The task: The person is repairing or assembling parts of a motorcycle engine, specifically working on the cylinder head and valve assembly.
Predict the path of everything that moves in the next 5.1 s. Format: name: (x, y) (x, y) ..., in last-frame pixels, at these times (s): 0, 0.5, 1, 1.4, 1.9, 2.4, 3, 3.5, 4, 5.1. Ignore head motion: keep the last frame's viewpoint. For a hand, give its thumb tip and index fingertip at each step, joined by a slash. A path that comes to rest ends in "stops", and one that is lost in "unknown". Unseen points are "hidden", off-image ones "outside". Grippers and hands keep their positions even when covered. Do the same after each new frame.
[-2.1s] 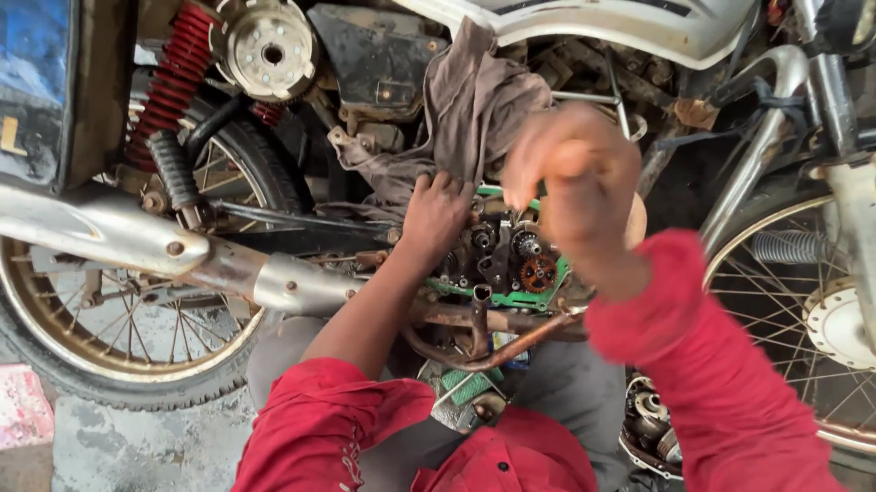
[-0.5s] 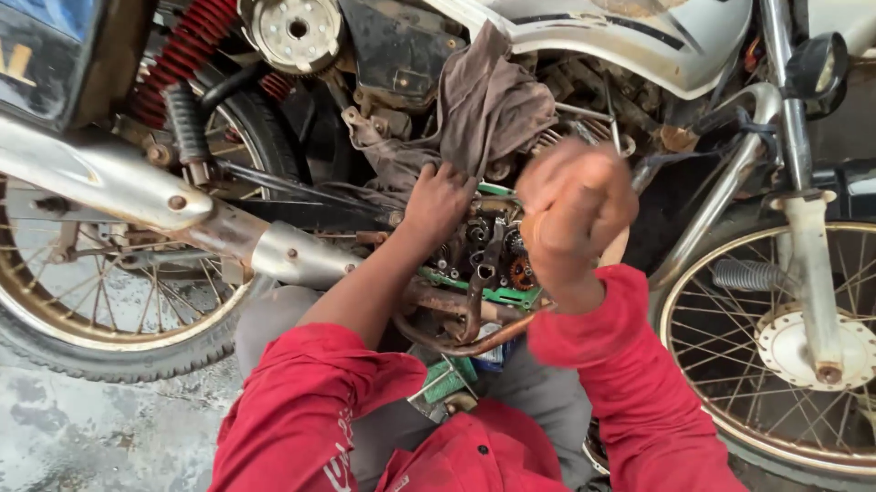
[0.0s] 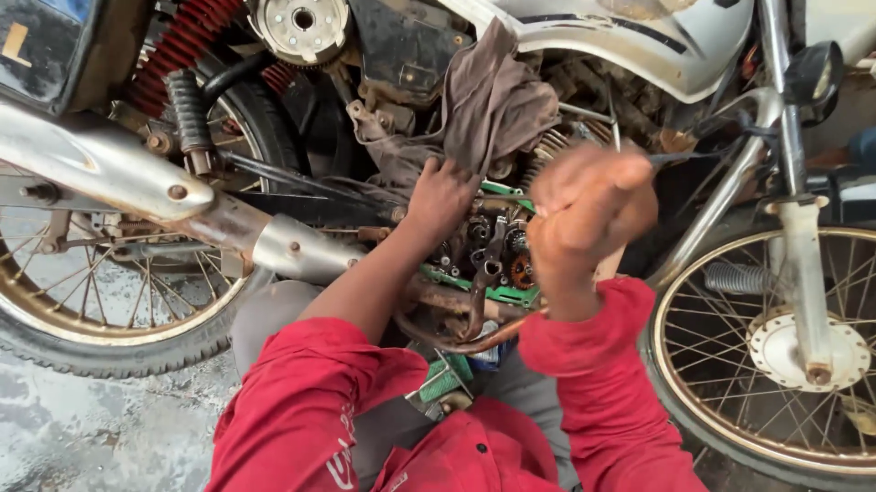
grey-brown cloth rag: (479, 109) (481, 104) (482, 94) (481, 107) (477, 98) (473, 90) (454, 89) (474, 110) (452, 97) (469, 107)
left hand: (463, 191)/(472, 174) (465, 195)/(473, 178) (467, 189)/(473, 173) (464, 190)/(471, 175) (457, 195)/(453, 189) (466, 178)/(467, 171) (456, 177)/(462, 164) (465, 191)/(469, 182) (451, 175)/(449, 165) (451, 192)/(459, 177)
right hand: (626, 180)/(581, 199) (605, 177)/(574, 199) (615, 164)/(588, 200) (691, 179)/(636, 173) (649, 138)/(588, 152) (630, 90)/(576, 147) unknown

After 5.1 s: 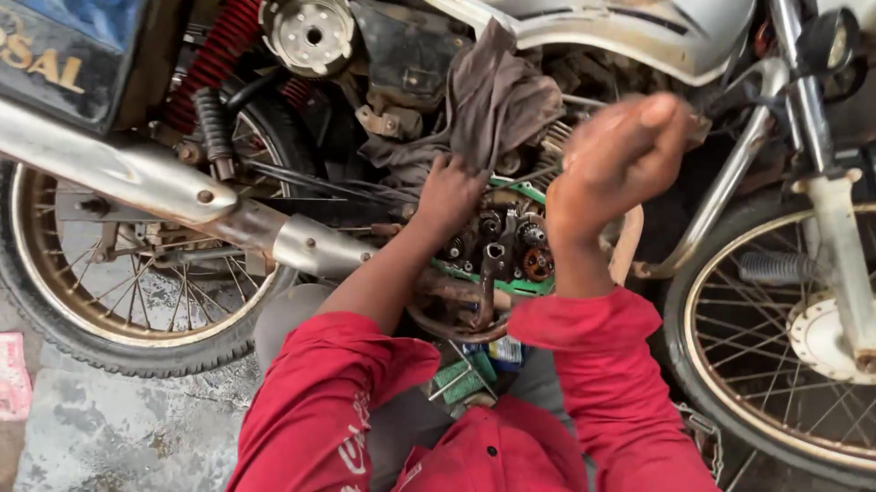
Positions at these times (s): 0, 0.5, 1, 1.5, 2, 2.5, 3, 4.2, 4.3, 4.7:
green-handled screwdriver: hidden (558, 153) (554, 193) (548, 188) (567, 174) (544, 198) hidden (562, 152) (562, 150) (563, 145)
right hand: (635, 91)/(596, 118) (515, 160)/(577, 113) (557, 222)/(566, 201) (557, 182)/(584, 173) (579, 175)/(625, 118) (553, 211)/(556, 189) (613, 130)/(587, 174) (613, 87)/(580, 119) (632, 107)/(593, 124) (630, 78)/(593, 98)

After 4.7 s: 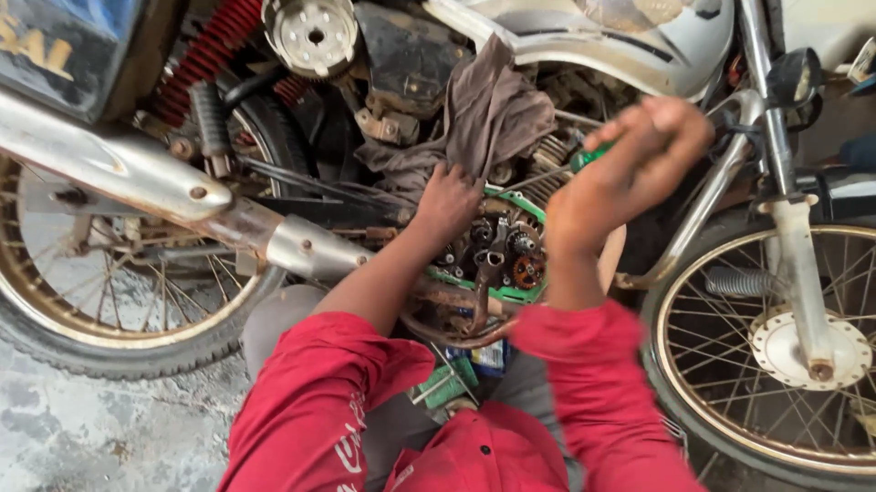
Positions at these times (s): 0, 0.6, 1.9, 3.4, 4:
green-handled screwdriver: (574, 164) hidden (578, 170) (513, 171) (504, 191)
grey-brown cloth rag: (483, 120) (483, 117) (482, 116) (366, 96) (359, 118)
left hand: (478, 211)/(474, 186) (473, 205)/(471, 186) (479, 203)/(464, 180) (270, 9)/outside (292, 11)/(339, 28)
right hand: (644, 105)/(605, 121) (658, 117)/(624, 123) (702, 120)/(651, 139) (631, 243)/(616, 216) (608, 250)/(558, 241)

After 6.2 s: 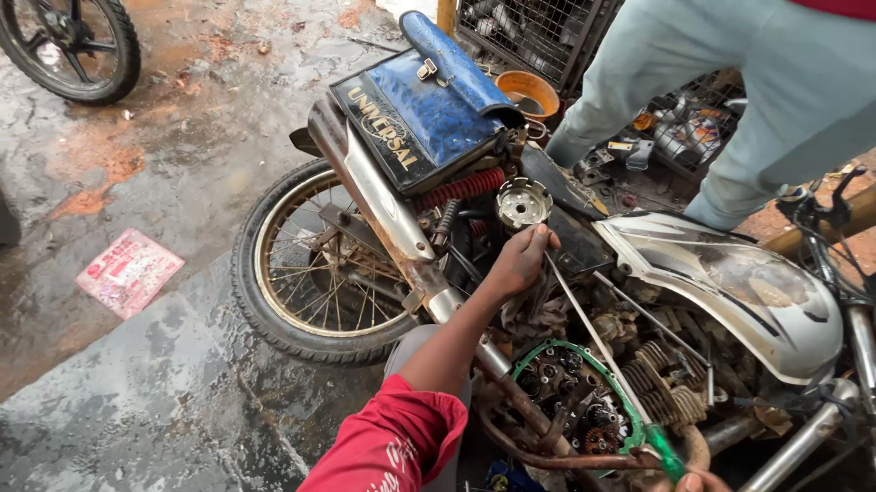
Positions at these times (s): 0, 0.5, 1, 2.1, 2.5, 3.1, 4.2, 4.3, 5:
green-handled screwdriver: hidden hidden (641, 378) (616, 426) outside outside hidden hidden hidden
grey-brown cloth rag: (534, 298) (536, 302) (535, 307) (554, 307) (571, 314) (572, 335) (562, 330) stops
left hand: (543, 227)/(553, 246) (545, 226)/(555, 245) (543, 228)/(553, 244) (583, 257)/(582, 263) (587, 252)/(582, 264) (612, 290)/(606, 296) (604, 296)/(607, 280) (601, 288)/(591, 281) (601, 277)/(593, 293)

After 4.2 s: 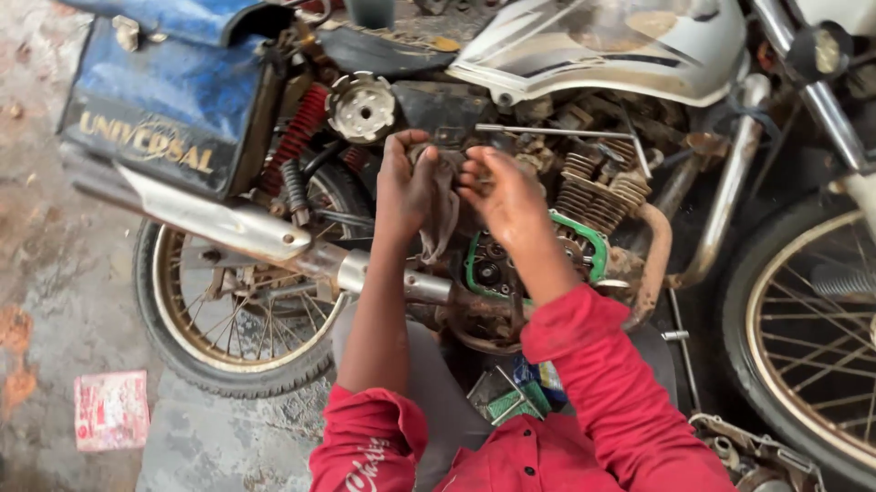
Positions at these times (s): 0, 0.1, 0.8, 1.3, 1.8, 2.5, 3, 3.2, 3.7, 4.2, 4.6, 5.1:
grey-brown cloth rag: (441, 202) (447, 198) (438, 207) (394, 209) (399, 218) (389, 213) stops
round metal bushing: hidden hidden (428, 148) (502, 182) (553, 242) (535, 227) (532, 233) (530, 233) stops
left hand: (433, 150)/(424, 131) (428, 143)/(418, 142) (413, 137)/(423, 155) (312, 140)/(310, 156) (367, 160)/(351, 182) (496, 215)/(483, 208) (486, 200)/(465, 193) (484, 199)/(462, 193) (482, 193)/(459, 192) stops
right hand: (490, 151)/(476, 153) (481, 145)/(474, 147) (438, 145)/(435, 142) (507, 180)/(501, 175) (567, 228)/(557, 229) (540, 225)/(539, 225) (535, 232)/(542, 230) (535, 231)/(542, 226) (529, 244)/(530, 216) (528, 241)/(522, 221) stops

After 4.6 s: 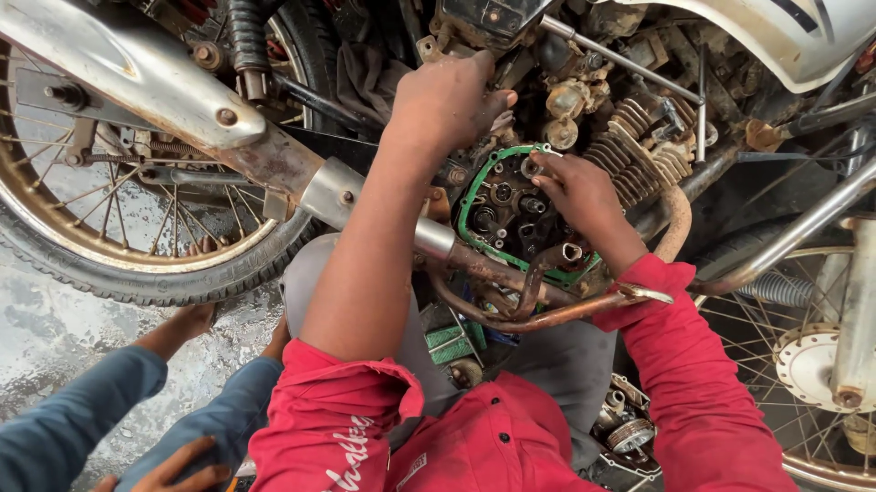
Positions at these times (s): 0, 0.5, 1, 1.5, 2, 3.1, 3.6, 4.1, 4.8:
right hand: (534, 181)/(534, 153) (535, 182)/(536, 155) (532, 181)/(548, 136) (536, 147)/(537, 141) (566, 120)/(565, 124) (582, 146)/(588, 132) (547, 170)/(559, 149) (552, 166)/(559, 154) (565, 168)/(576, 158)

